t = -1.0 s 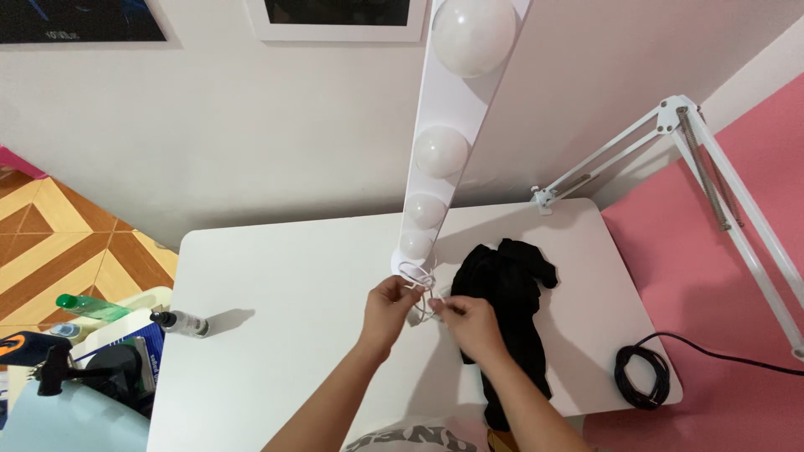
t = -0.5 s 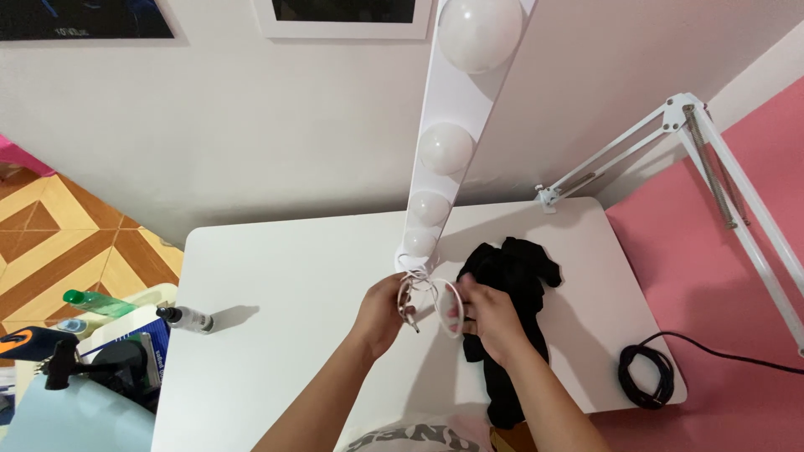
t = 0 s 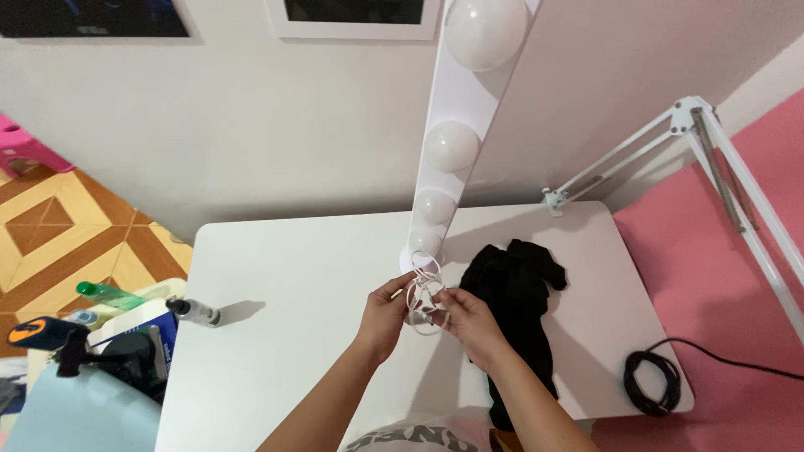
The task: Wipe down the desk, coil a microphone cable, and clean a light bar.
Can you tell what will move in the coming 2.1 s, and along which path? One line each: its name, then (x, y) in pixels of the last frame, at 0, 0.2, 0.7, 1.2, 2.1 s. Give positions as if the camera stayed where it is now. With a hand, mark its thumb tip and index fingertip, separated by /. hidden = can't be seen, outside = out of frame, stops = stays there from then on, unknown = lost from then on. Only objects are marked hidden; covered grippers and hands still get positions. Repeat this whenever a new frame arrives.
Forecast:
left hand: (413, 287)/(422, 276) (415, 287)/(421, 273) (418, 286)/(418, 282) (430, 281)/(430, 286) (436, 309)/(431, 297)
right hand: (442, 295)/(434, 301) (441, 295)/(434, 297) (459, 286)/(449, 281) (450, 283)/(445, 280) (461, 259)/(451, 259)

